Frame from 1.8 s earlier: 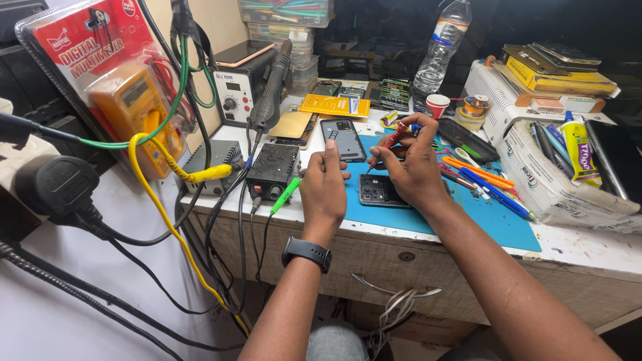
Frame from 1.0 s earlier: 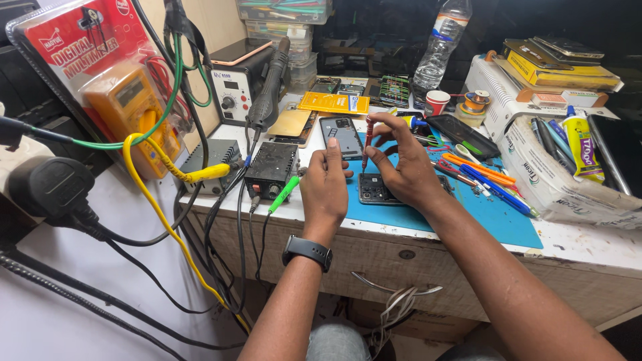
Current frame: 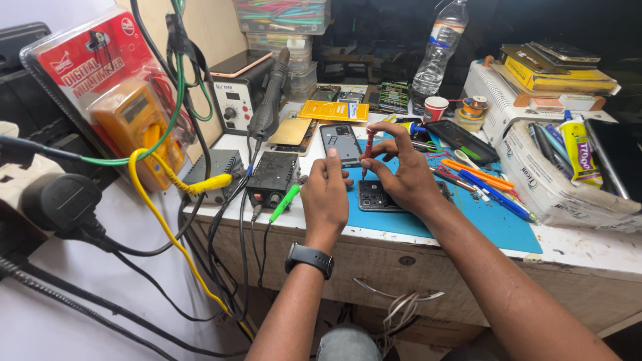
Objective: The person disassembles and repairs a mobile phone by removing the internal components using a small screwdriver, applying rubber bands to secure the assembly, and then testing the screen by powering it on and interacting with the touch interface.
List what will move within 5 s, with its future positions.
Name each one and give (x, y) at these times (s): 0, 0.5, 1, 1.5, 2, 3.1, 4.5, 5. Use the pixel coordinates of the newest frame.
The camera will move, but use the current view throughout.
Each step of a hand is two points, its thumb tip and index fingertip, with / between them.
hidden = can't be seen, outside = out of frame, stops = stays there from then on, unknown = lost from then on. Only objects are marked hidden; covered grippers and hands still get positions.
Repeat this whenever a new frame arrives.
small red screwdriver: (368, 150) (367, 129) (346, 150) (442, 151) (450, 167) (440, 167) (457, 146) (457, 147)
opened phone with green rubber band: (393, 197) (410, 195) stops
left hand: (333, 151)/(344, 172) (409, 194)/(371, 208) (386, 177)/(370, 196) (404, 203)/(366, 166) (404, 210)/(374, 173) stops
right hand: (363, 163)/(375, 125) (365, 143)/(365, 136) (345, 161)/(347, 153) (431, 166)/(433, 164) (437, 180)/(440, 171) (431, 180)/(435, 172) (452, 144)/(482, 122) (449, 144)/(478, 123)

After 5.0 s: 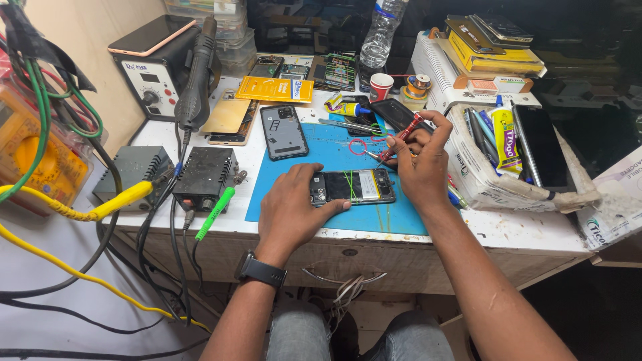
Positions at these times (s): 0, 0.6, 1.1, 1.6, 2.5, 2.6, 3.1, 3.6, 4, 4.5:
small red screwdriver: (400, 140) (385, 140) (388, 141) (387, 143) (389, 142) (392, 130) (303, 139) (317, 124) (398, 170) (398, 170)
right hand: (393, 138)/(420, 116) (382, 143)/(401, 114) (383, 145)/(402, 116) (383, 147)/(403, 119) (379, 149)/(405, 113) (383, 139)/(398, 104) (306, 148)/(304, 142) (316, 137)/(323, 133) (398, 183)/(400, 177) (396, 181)/(398, 173)

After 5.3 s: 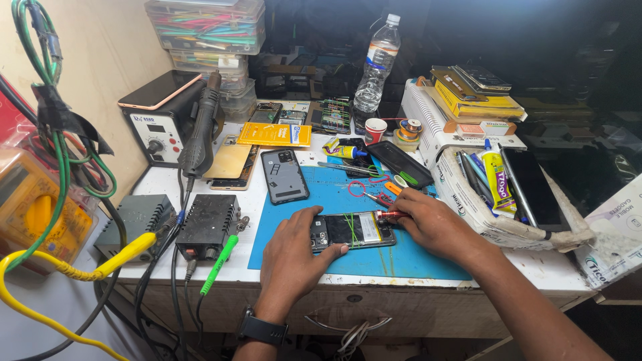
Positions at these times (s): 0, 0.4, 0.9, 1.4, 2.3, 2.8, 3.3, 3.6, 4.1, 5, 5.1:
small red screwdriver: (391, 215) (389, 205) (414, 192) (414, 192) (412, 193) (421, 190) (413, 192) (414, 193) (402, 193) stops
left hand: (345, 251)/(318, 207) (346, 251)/(317, 208) (345, 249)/(317, 207) (345, 250)/(316, 207) (385, 245)/(368, 209) (402, 246)/(389, 227) (402, 245)/(394, 235) (402, 246)/(392, 225) (403, 247)/(393, 233) stops
right hand: (398, 221)/(394, 214) (396, 214)/(396, 209) (409, 191)/(436, 171) (408, 192)/(433, 171) (406, 193)/(428, 172) (411, 190)/(436, 171) (406, 192)/(429, 172) (406, 193)/(429, 173) (401, 195)/(412, 173) stops

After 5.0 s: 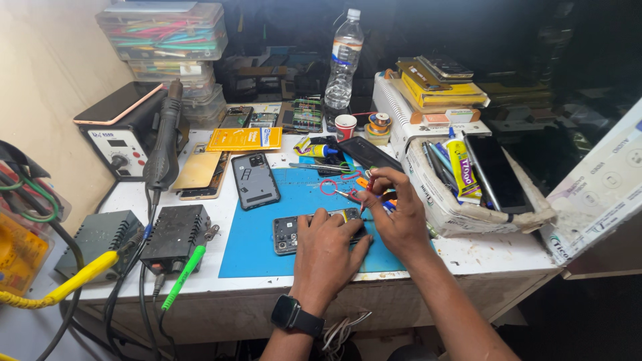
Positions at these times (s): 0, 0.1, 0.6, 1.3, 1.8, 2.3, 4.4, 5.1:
small red screwdriver: (368, 191) (370, 189) (368, 193) (324, 180) stops
opened phone with green rubber band: (317, 232) (318, 232) (320, 231) (326, 232) (315, 232) (326, 226) (258, 180) (246, 174)
left hand: (369, 240)/(360, 226) (368, 240)/(359, 227) (370, 243)/(361, 229) (345, 228)/(341, 223) (264, 228)/(265, 216) (261, 229)/(255, 220) (302, 207)/(305, 208) (296, 202)/(301, 202)
right hand: (365, 193)/(378, 170) (367, 192)/(378, 171) (363, 197)/(377, 172) (326, 185)/(329, 170) (333, 259)/(319, 208) (336, 257)/(322, 206) outside unknown

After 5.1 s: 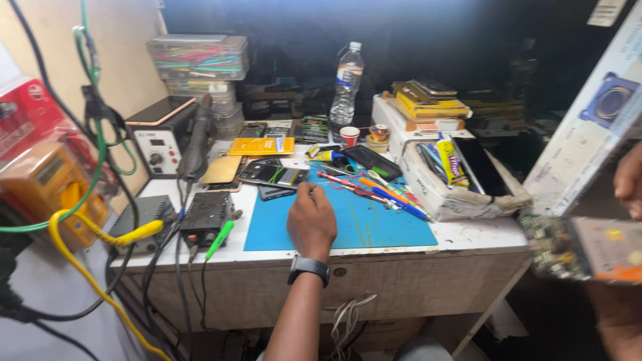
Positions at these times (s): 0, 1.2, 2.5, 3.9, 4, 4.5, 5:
black smartphone with exposed orange and grey battery: hidden (303, 151) (302, 150) (310, 142) (307, 138) (331, 145) (333, 149)
left hand: (315, 186)/(317, 189) (280, 130)/(296, 130) (280, 132)/(306, 133) (302, 123)/(294, 124) (317, 128)/(297, 127) (347, 145)/(335, 121) (350, 149)/(336, 123)

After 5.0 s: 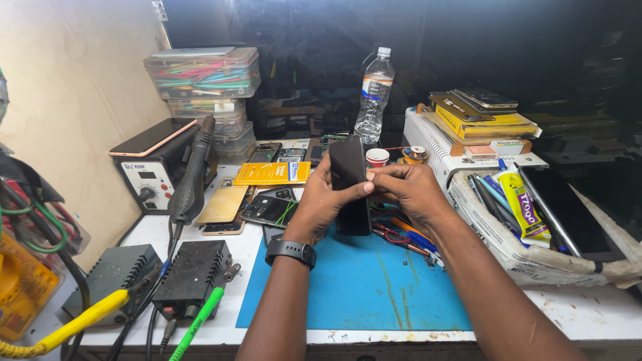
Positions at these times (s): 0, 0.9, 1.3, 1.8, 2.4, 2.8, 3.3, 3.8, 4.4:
black smartphone with exposed orange and grey battery: (350, 185) (345, 188) (346, 187) (346, 188) (344, 188) (342, 187) (340, 186) stops
left hand: (372, 189)/(354, 150) (308, 147)/(336, 152) (310, 160)/(328, 154) (312, 161)/(326, 157) (310, 160)/(325, 157) (308, 154)/(329, 153) (319, 153)/(329, 152) (329, 157)/(328, 155) (354, 168)/(323, 156)
right hand: (374, 176)/(369, 178) (355, 215)/(360, 171) (361, 187)/(359, 170) (351, 209)/(362, 166) (361, 208)/(355, 170) (362, 217)/(360, 168) (358, 218)/(359, 167) (353, 218)/(351, 165) (352, 217)/(350, 174)

